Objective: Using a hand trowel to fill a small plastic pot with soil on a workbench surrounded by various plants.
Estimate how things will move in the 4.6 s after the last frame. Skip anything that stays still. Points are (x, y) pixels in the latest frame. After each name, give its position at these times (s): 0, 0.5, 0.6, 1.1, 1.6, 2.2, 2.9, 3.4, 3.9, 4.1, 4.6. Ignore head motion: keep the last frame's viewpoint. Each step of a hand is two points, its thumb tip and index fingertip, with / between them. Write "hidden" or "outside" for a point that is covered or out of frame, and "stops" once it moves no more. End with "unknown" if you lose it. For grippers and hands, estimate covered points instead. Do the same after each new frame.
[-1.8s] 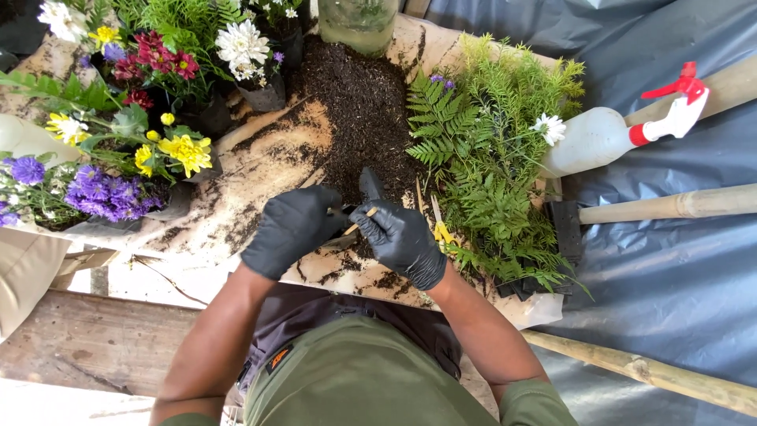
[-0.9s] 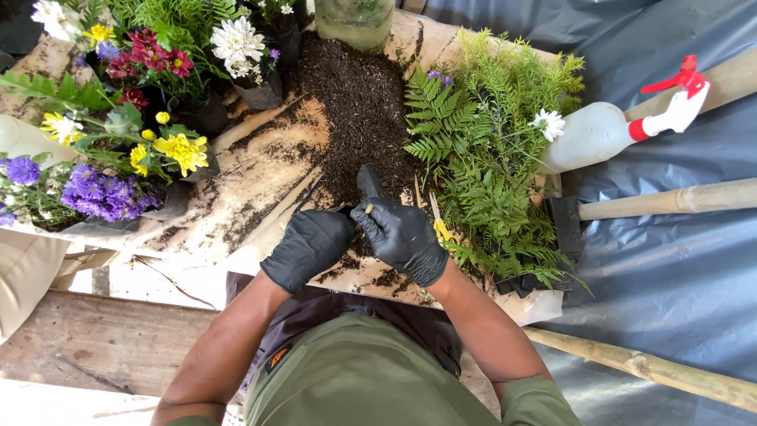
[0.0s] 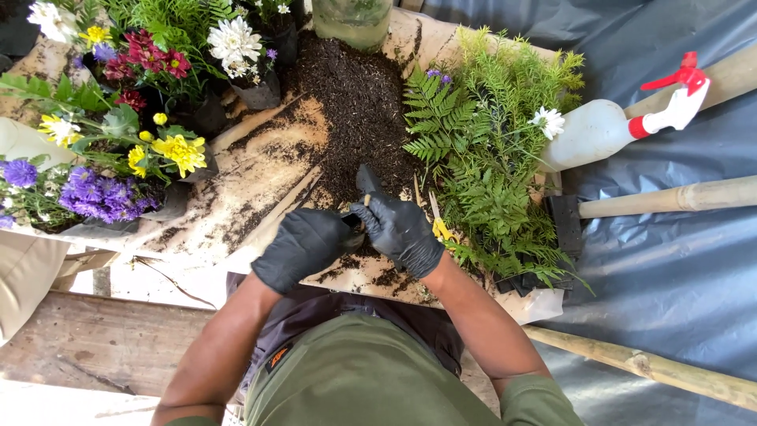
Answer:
small black plastic pot: (352, 233) (343, 239) (343, 238) (342, 232) (333, 220) stops
black hand trowel: (370, 186) (370, 186) (370, 186) (370, 186) (370, 186) (370, 186) (370, 186) (370, 186) (415, 172) (432, 167) (427, 171)
thin wooden stick: (365, 202) (351, 230) (355, 232) (374, 218) (355, 201) (465, 240) (416, 216) (416, 216) (416, 216) hidden hidden
left hand: (350, 254)/(338, 249) (332, 245)/(323, 236) (332, 245)/(326, 233) (339, 220)/(334, 204) (323, 204)/(317, 193) (315, 190)/(312, 181) (318, 164)/(316, 159) (333, 152)/(337, 142) (336, 157)/(340, 146) (333, 156)/(339, 145) (331, 151)/(340, 141)
right hand: (365, 213)/(367, 209) (342, 222)/(342, 224) (344, 226)/(347, 226) (376, 215)/(376, 212) (357, 201)/(358, 197) (453, 235)/(450, 230) (428, 283)/(420, 249) (386, 257)/(399, 230) (409, 257)/(411, 229) (415, 253)/(423, 232) (420, 255)/(429, 231)

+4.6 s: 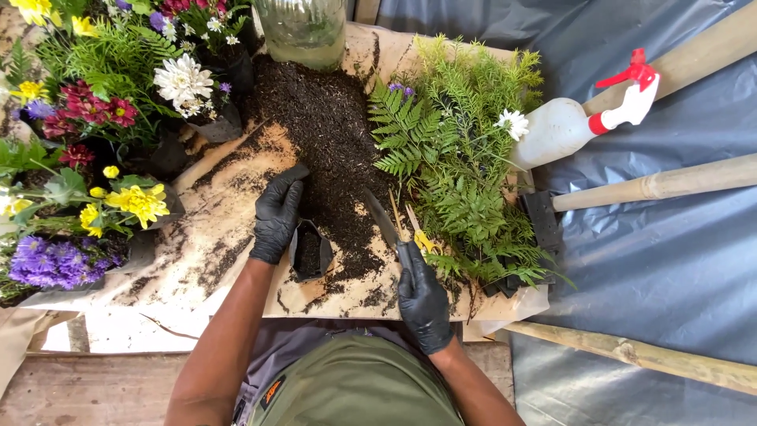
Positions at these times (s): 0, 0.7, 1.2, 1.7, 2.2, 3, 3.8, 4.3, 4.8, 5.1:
small black plastic pot: (310, 251) (310, 251) (310, 251) (310, 251) (310, 251) (310, 251) (307, 254) (317, 257) (333, 247) (321, 253)
black hand trowel: (389, 231) (384, 257) (365, 267) (368, 264) (364, 209) (373, 184) (374, 267) (364, 293) (373, 278) (343, 285)
left hand: (299, 180)/(307, 169) (301, 176)/(312, 164) (305, 177)/(313, 166) (305, 171)/(310, 153) (305, 163)/(317, 144) (301, 163)/(318, 149) (309, 254)/(292, 223) (304, 242)/(304, 216) (322, 232)/(325, 211) (306, 240)/(305, 219)
right hand: (403, 273)/(410, 247) (417, 297)/(414, 278) (413, 292)/(407, 275) (426, 277)/(412, 276) (406, 241)/(399, 238) (394, 216)/(388, 209) (421, 247)/(410, 236) (420, 246)/(411, 242) (412, 238)/(410, 230) (392, 244)/(394, 230)

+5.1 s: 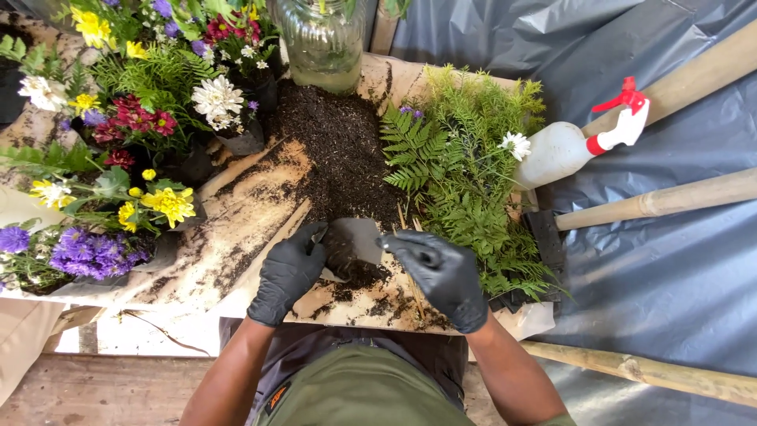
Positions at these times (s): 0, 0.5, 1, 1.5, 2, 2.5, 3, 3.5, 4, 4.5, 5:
small black plastic pot: (334, 258) (323, 261) (320, 263) (316, 263) (323, 260) (313, 258) (305, 255) (336, 223) (345, 222) (352, 223) (332, 232)
black hand trowel: (365, 241) (371, 249) (352, 251) (374, 227) (382, 212) (380, 214) (378, 220) (402, 213) (395, 217) (387, 213) (383, 204)
left hand: (320, 244)/(320, 225) (307, 256)/(309, 233) (300, 264)/(303, 240) (296, 257)/(301, 233) (304, 250)/(312, 228) (300, 246)/(305, 226) (313, 301)/(267, 221) (354, 247)/(311, 187) (367, 240)/(321, 181) (370, 235)/(323, 181) (350, 247)/(299, 196)
right hand: (402, 247)/(403, 234) (422, 260)/(407, 259) (401, 257)/(382, 261) (411, 241)/(391, 240) (412, 229)/(396, 223) (419, 229)/(408, 222) (425, 240)/(414, 231) (460, 230)/(445, 224) (454, 210)/(447, 214) (434, 225)/(433, 214) (417, 241)/(421, 221)

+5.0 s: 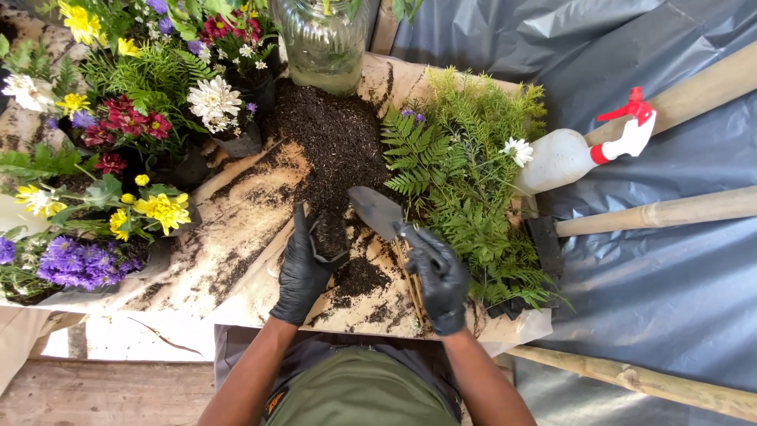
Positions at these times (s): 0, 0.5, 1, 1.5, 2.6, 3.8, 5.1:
small black plastic pot: (330, 240) (325, 245) (325, 242) (320, 253) (331, 253) (325, 257) (325, 257)
left hand: (349, 255)/(297, 203) (326, 260)/(297, 223) (305, 235)/(307, 218) (315, 231)/(305, 213) (308, 231)/(320, 214) (302, 196)/(302, 193) (308, 185)/(327, 171)
right hand: (418, 252)/(422, 231) (390, 260)/(394, 250) (356, 242)/(355, 219) (344, 258)/(347, 230) (322, 274)/(342, 209) (380, 259)/(389, 241) (376, 252)/(380, 253)

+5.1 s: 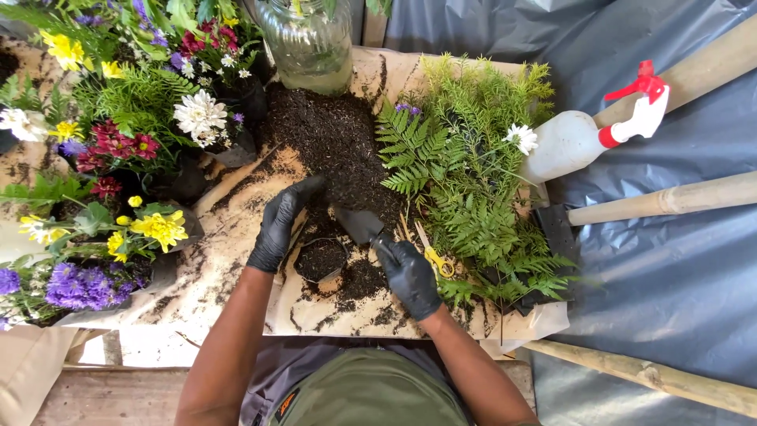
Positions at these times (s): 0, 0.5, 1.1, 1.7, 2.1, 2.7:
black hand trowel: (365, 227) (374, 227) (378, 254) (356, 270) (350, 265) (346, 270)
left hand: (297, 191)/(318, 174) (294, 205)/(310, 188) (331, 255)/(327, 226) (318, 233)/(322, 225) (317, 233)/(321, 223) (310, 231)/(316, 224)
right hand: (375, 252)/(379, 253) (387, 256)/(389, 237) (420, 278)/(419, 262) (388, 269)/(390, 254) (391, 273)/(394, 259) (394, 269)/(398, 256)

